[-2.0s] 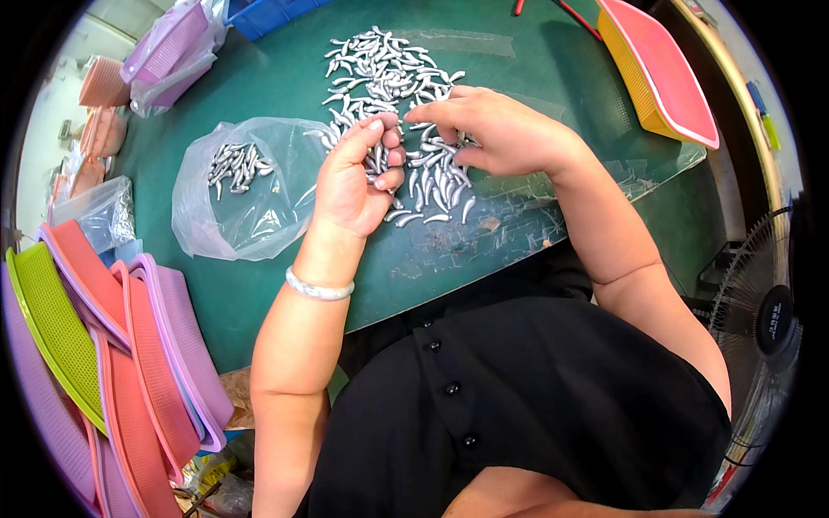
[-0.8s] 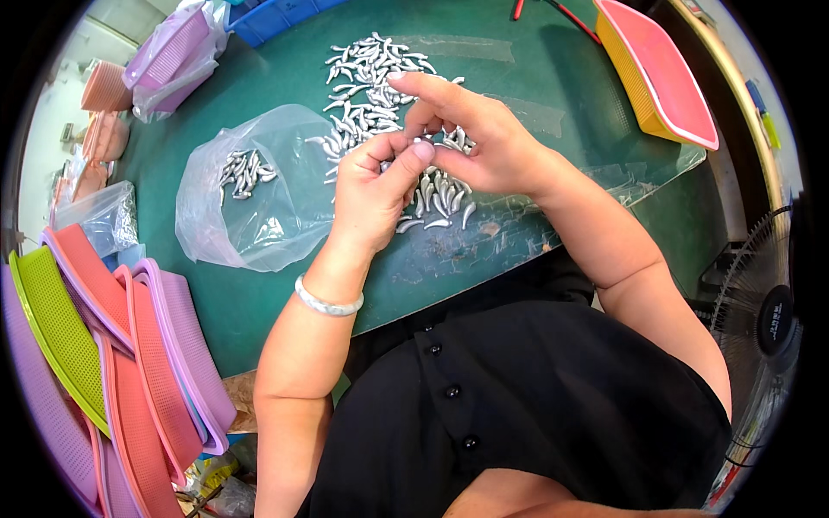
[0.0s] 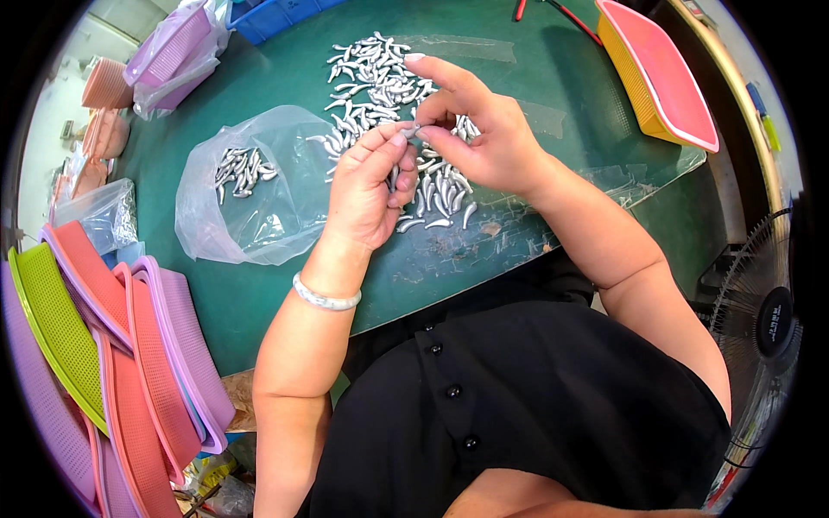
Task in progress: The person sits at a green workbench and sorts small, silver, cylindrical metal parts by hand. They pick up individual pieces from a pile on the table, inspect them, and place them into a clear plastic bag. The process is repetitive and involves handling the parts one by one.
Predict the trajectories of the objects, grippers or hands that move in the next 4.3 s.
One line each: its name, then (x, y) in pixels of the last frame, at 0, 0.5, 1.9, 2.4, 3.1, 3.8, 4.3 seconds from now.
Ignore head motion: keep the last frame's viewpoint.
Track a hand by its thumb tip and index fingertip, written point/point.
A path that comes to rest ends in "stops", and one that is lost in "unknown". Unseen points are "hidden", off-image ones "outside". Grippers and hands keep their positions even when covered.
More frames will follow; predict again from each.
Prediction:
handful of small silver metal parts: (392, 177) (395, 180) (252, 162) hidden hidden hidden hidden
small curved silver metal part: hidden hidden hidden (429, 123) (425, 115) (415, 120) (412, 121)
left hand: (399, 136)/(413, 126) (402, 136)/(413, 124) (266, 148)/(255, 129) (405, 201)/(399, 173) (428, 123)/(422, 114) (414, 128)/(418, 124) (411, 129)/(420, 120)
right hand: (433, 132)/(413, 66) (432, 137)/(408, 78) (454, 138)/(413, 115) (440, 112)/(413, 83) (439, 110)/(415, 88) (438, 124)/(422, 58) (442, 122)/(422, 61)

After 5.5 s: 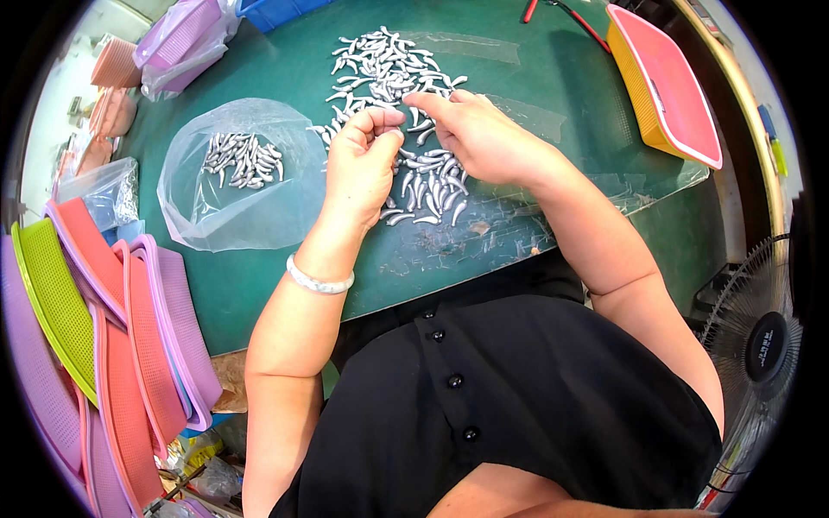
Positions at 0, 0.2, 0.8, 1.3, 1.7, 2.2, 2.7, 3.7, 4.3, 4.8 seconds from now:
small curved silver metal part: hidden hidden (423, 127) (417, 121) (419, 121) (416, 123) (408, 119) (420, 124) (394, 115) (374, 114)
left hand: (400, 133)/(402, 119) (400, 134)/(404, 119) (427, 138)/(419, 123) (423, 134)/(414, 125) (420, 133)/(416, 126) (420, 133)/(421, 123) (414, 128)/(413, 118) (431, 140)/(428, 135) (403, 123)/(402, 122) (364, 111)/(381, 108)
right hand: (456, 137)/(413, 103) (461, 141)/(412, 111) (437, 122)/(414, 74) (434, 119)/(423, 54) (435, 124)/(427, 46) (433, 130)/(416, 60) (437, 123)/(419, 60) (433, 127)/(418, 68) (440, 157)/(412, 118) (440, 146)/(425, 134)

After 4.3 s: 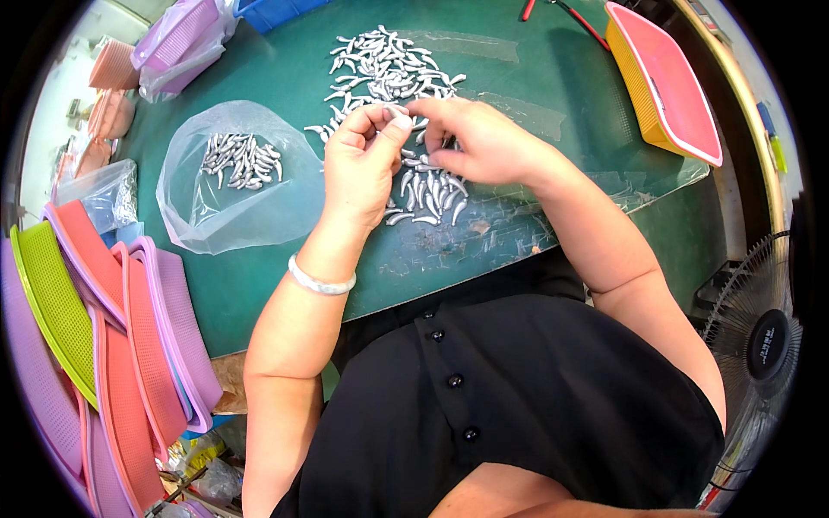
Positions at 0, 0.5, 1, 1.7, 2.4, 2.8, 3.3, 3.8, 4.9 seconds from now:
small curved silver metal part: hidden (384, 138) hidden hidden (394, 151) stops
small curved silver metal part: (392, 114) (372, 113) hidden hidden hidden hidden hidden hidden hidden
left hand: (402, 122)/(401, 121) (363, 110)/(380, 107) (417, 130)/(417, 125) (426, 136)/(423, 129) (427, 139)/(424, 130) (427, 138)/(425, 129) (426, 138)/(425, 130) (427, 138)/(425, 128) (436, 139)/(429, 132)
right hand: (440, 156)/(411, 117) (439, 145)/(424, 133) (440, 95)/(427, 87) (436, 102)/(419, 95) (434, 100)/(418, 94) (435, 102)/(410, 92) (436, 105)/(409, 92) (440, 107)/(412, 88) (668, 48)/(668, 28)

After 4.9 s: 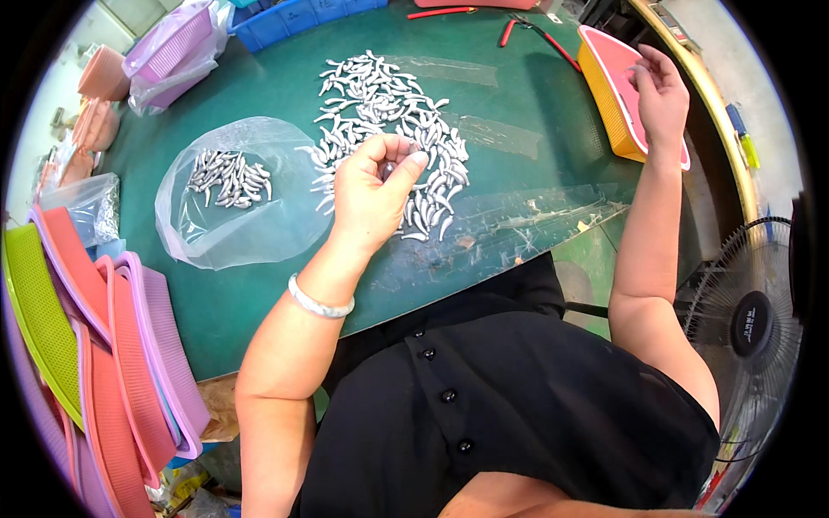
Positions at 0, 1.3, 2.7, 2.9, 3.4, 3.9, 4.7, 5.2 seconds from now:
small curved silver metal part: hidden (399, 138) (406, 144) (402, 142) (400, 138) (360, 136) hidden hidden
left hand: (423, 159)/(416, 153) (377, 134)/(398, 142) (408, 149)/(398, 144) (404, 150)/(398, 145) (393, 144)/(401, 138) (350, 133)/(361, 127) (396, 162)/(393, 154) (402, 156)/(398, 148)
right hand: (636, 65)/(635, 46) (412, 134)/(390, 90) (418, 148)/(397, 95) (415, 149)/(395, 95) (417, 143)/(410, 86) (415, 145)/(395, 101) (414, 150)/(393, 100) (415, 146)/(402, 84)

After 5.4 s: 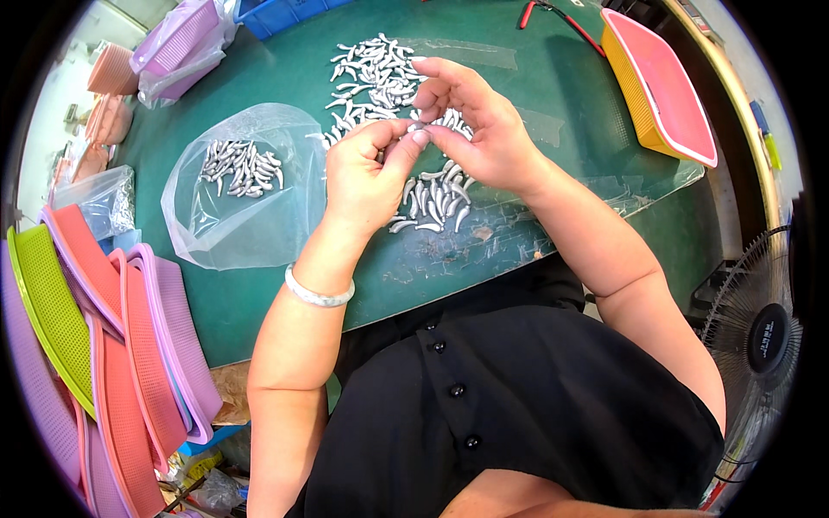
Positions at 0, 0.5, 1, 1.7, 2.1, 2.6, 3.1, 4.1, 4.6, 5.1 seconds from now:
small curved silver metal part: hidden hidden hidden hidden hidden (416, 122) (420, 131) (421, 129) (394, 144) hidden
left hand: (419, 138)/(417, 128) (414, 132)/(417, 121) (418, 132)/(431, 124) (392, 125)/(405, 119) (370, 126)/(379, 123) (407, 127)/(411, 137) (409, 135)/(422, 133) (412, 138)/(426, 143) (386, 131)/(393, 126) (395, 133)/(400, 128)
right hand: (432, 129)/(418, 63) (434, 124)/(428, 58) (432, 137)/(425, 62) (434, 139)/(418, 79) (444, 167)/(419, 155) (437, 129)/(420, 90) (433, 135)/(418, 74) (432, 134)/(418, 78) (446, 120)/(423, 84) (451, 145)/(422, 108)

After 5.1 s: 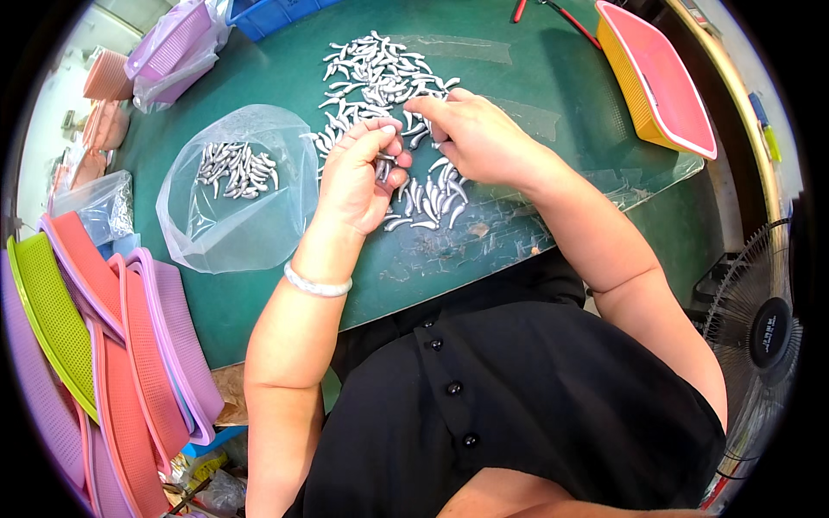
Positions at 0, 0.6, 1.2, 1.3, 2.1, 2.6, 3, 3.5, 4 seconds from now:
left hand: (388, 130)/(393, 126) (417, 136)/(407, 124) (406, 131)/(419, 130) (403, 133)/(420, 125) (357, 114)/(376, 113) (391, 125)/(390, 119) (406, 131)/(398, 119) (389, 127)/(397, 138) (392, 129)/(410, 136)
right hand: (446, 141)/(415, 105) (428, 126)/(408, 63) (425, 133)/(413, 62) (426, 136)/(410, 68) (432, 131)/(399, 93) (427, 135)/(398, 97) (421, 123)/(401, 76) (415, 144)/(395, 91) (419, 147)/(396, 89)

